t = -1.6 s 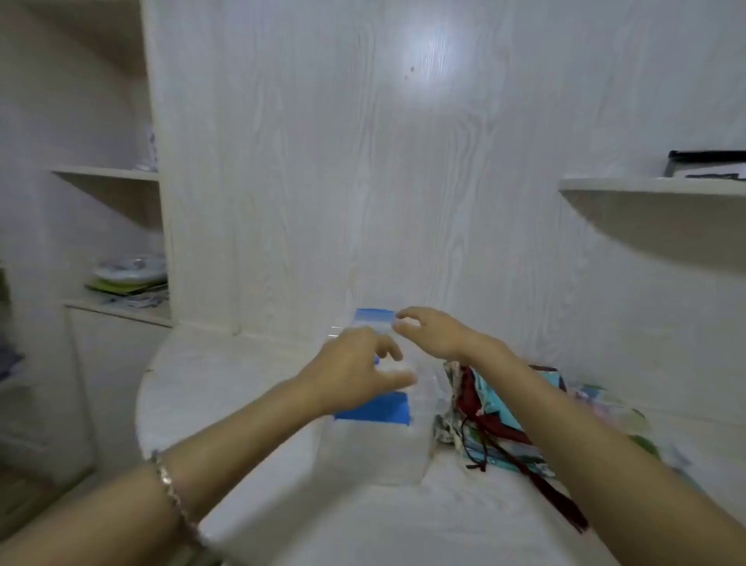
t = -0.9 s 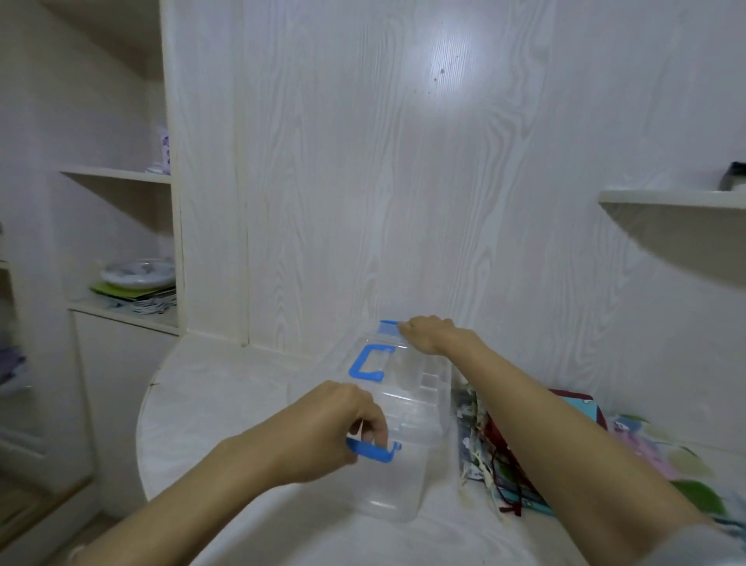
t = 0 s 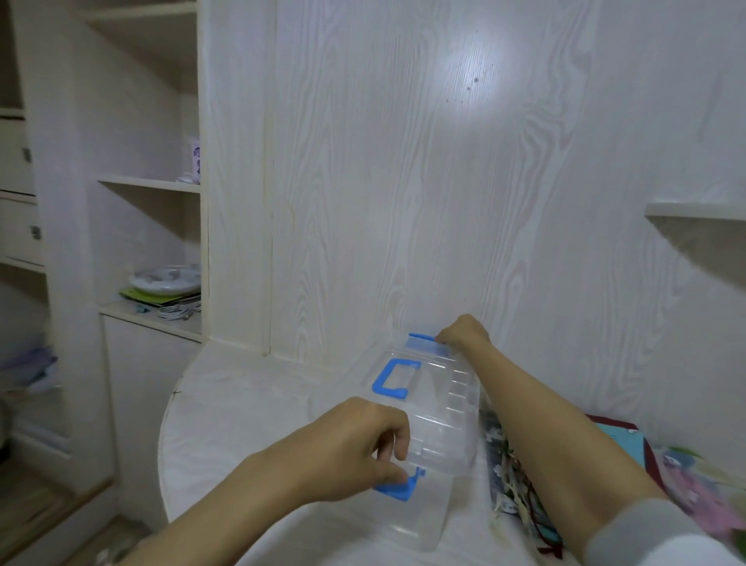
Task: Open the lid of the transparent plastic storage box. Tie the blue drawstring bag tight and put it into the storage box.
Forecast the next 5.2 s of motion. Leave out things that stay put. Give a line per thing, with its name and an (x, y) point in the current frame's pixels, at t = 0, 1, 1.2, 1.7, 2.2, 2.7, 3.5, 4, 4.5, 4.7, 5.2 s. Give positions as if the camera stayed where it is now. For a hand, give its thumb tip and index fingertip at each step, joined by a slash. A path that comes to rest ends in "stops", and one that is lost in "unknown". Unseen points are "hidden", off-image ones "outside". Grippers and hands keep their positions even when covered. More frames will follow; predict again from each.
transparent plastic lid with blue handle: (404, 397) (292, 368) (305, 415) (314, 422) stops
blue unicorn drawstring bag: (621, 446) (621, 446) (621, 446) (621, 446) (621, 446) (637, 470) outside outside outside outside outside
left hand: (416, 472)/(405, 456) (241, 341)/(244, 350) (244, 408)/(249, 413) (260, 435)/(243, 444) (546, 385)/(549, 368) (542, 473)/(519, 430) (603, 520)/(583, 502) (568, 466)/(585, 487) (677, 535)/(672, 551) (641, 512)/(621, 464) outside
right hand: (441, 345)/(452, 343) (495, 332)/(490, 325) (492, 343)/(487, 335) (497, 362)/(489, 355) (595, 411)/(574, 403) (542, 446)/(561, 470) (690, 534)/outside outside outside (619, 556)/outside (634, 552)/(644, 559)

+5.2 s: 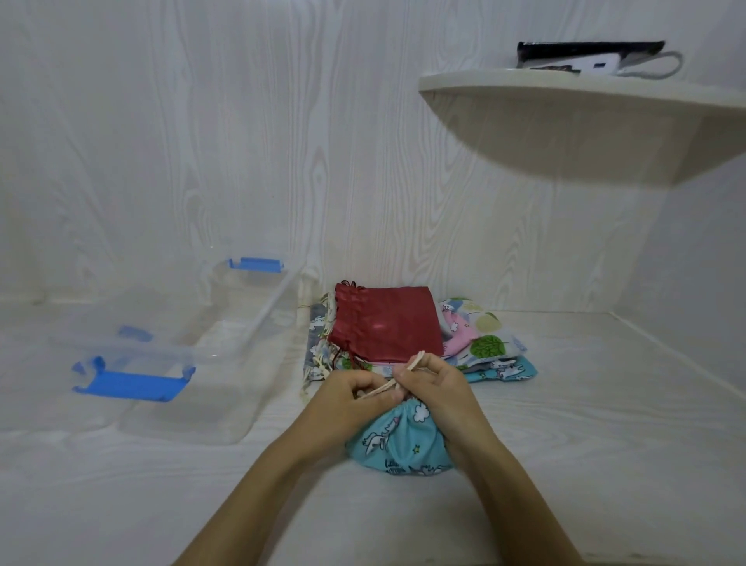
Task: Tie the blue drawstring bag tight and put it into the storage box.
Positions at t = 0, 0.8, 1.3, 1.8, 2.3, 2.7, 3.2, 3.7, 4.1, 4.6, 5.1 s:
blue unicorn drawstring bag: (401, 435) (403, 430) (397, 438) (389, 439) (392, 428) (389, 421) (401, 448) (406, 462) (406, 455) (402, 450) (399, 448)
left hand: (402, 390)/(407, 401) (392, 376)/(393, 393) (388, 375)/(385, 394) (377, 379)/(383, 394) (367, 366)/(382, 378) (346, 356)/(362, 371) (377, 374)/(376, 387) (370, 383)/(374, 389) (377, 380)/(385, 366) (377, 377)/(384, 378) (374, 378)/(357, 347)
right hand: (390, 374)/(397, 377) (391, 383)/(393, 358) (373, 395)/(372, 352) (373, 396)/(365, 374) (401, 348)/(391, 352) (414, 351)/(411, 364) (373, 374)/(389, 394) (392, 381)/(384, 396) (393, 392)/(379, 385) (365, 388)/(353, 398) (368, 393)/(357, 391)

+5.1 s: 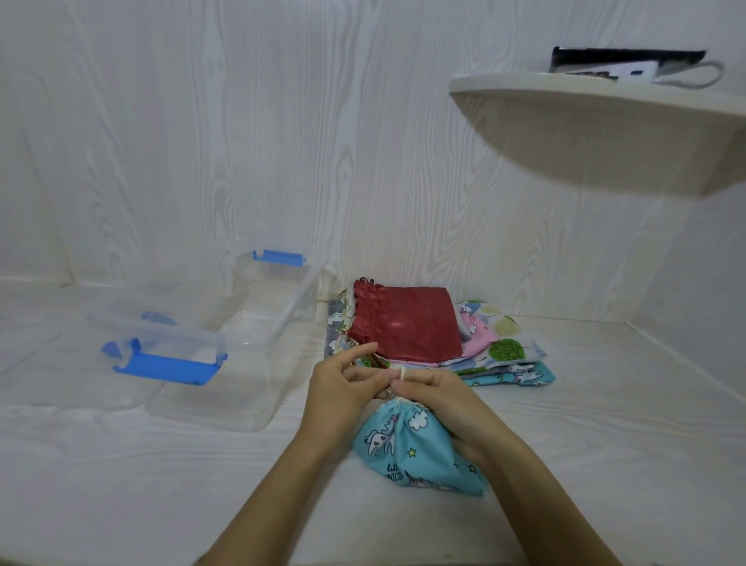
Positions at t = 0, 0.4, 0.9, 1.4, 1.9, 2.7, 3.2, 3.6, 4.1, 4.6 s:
blue unicorn drawstring bag: (414, 446) (421, 426) (426, 447) (420, 446) (429, 446) (419, 442) (419, 435) (422, 441) (427, 447) (430, 447)
left hand: (397, 374)/(380, 343) (383, 357)/(396, 347) (415, 400)/(414, 398) (413, 389)/(415, 398) (418, 397)/(413, 395) (415, 385)/(415, 392) (397, 382)/(400, 384) (398, 390)/(402, 387) (397, 405)/(397, 403) (411, 392)/(424, 368)
right hand: (391, 389)/(379, 387) (403, 366)/(389, 364) (409, 387)/(417, 380) (412, 386)/(399, 377) (414, 390)/(407, 402) (411, 386)/(409, 378) (433, 376)/(428, 394) (394, 384)/(417, 414) (397, 407)/(394, 412) (403, 397)/(397, 398)

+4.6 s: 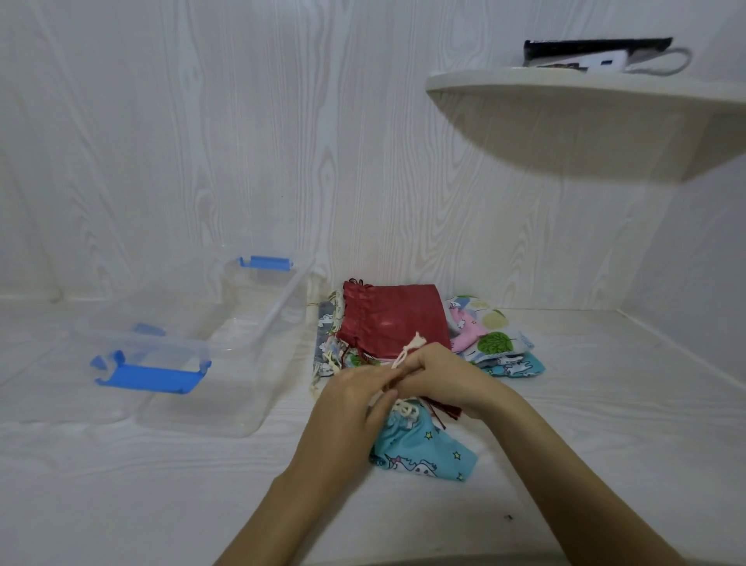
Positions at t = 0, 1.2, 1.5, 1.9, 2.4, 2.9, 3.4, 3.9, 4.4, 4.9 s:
blue unicorn drawstring bag: (418, 443) (410, 441) (412, 438) (415, 439) (409, 417) (336, 207) (211, 278) (182, 381) (215, 386) (243, 389)
left hand: (397, 390)/(410, 366) (397, 390)/(396, 383) (400, 377)/(396, 396) (401, 383)/(407, 393) (372, 350)/(361, 384) (324, 165)/(389, 215) (208, 232)/(235, 290) (182, 373)/(181, 380) unknown
right hand: (391, 395)/(385, 396) (394, 389)/(385, 400) (396, 384)/(399, 383) (409, 380)/(409, 385) (396, 386)/(392, 378) (351, 229)/(351, 205) (244, 256)/(244, 247) (235, 349)/(238, 347) (248, 345)/(253, 339) (380, 272)/(366, 280)

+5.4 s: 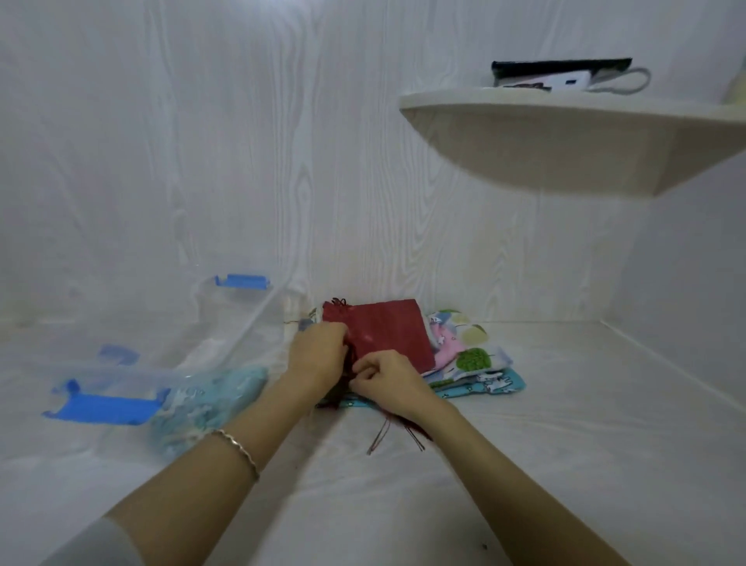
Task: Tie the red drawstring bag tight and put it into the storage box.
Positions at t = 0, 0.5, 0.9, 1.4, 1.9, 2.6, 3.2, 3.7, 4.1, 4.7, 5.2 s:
red satin drawstring bag: (381, 336) (411, 364) (421, 381) (411, 403) (399, 386) (395, 407) (387, 410) (387, 413) (385, 424) (385, 427) (386, 419)
left hand: (338, 344)/(346, 345) (350, 352)/(346, 386) (384, 385)/(348, 378) (333, 392)/(311, 420) (316, 363)/(324, 373) (292, 353)/(294, 373) (275, 450)/(297, 413) (327, 359)/(330, 375) (372, 336)/(385, 342) (382, 356)/(373, 395) (370, 374)/(361, 404)
right hand: (351, 386)/(350, 381) (410, 410)/(426, 425) (450, 409)/(489, 440) (459, 408)/(482, 433) (482, 400)/(495, 422) (492, 386)/(498, 411) (502, 402)/(511, 419) (471, 366)/(437, 361) (365, 418)/(350, 420) (377, 375)/(379, 395) (389, 387)/(395, 409)

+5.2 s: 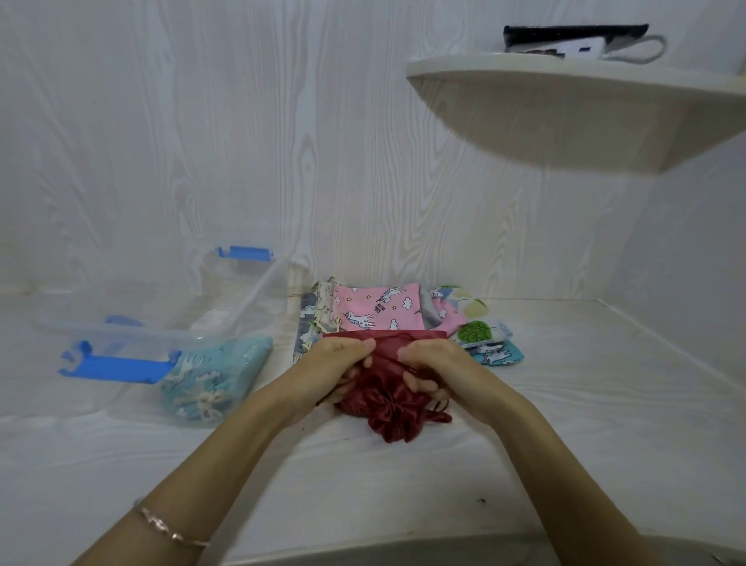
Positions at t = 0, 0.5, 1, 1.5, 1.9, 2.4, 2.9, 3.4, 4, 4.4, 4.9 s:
red satin drawstring bag: (389, 385) (388, 390) (379, 394) (379, 388) (379, 380) (371, 387) (359, 400) (366, 401) (364, 389) (347, 381) (333, 388)
left hand: (375, 341)/(366, 369) (384, 342)/(384, 383) (371, 327)/(350, 350) (370, 339)/(352, 369) (353, 349)/(320, 382) (326, 338)/(307, 375) (378, 295)/(377, 329) (412, 279)/(422, 289) (373, 382)/(359, 408) (359, 398)/(361, 384) (380, 407)/(373, 425)
right hand: (394, 354)/(400, 375) (393, 375)/(381, 390) (387, 380)/(368, 369) (401, 324)/(380, 340) (462, 323)/(456, 340) (450, 337)/(432, 353) (384, 407)/(354, 407) (372, 384)/(354, 416) (397, 362)/(385, 377) (384, 370)/(374, 388) (375, 373)/(377, 396)

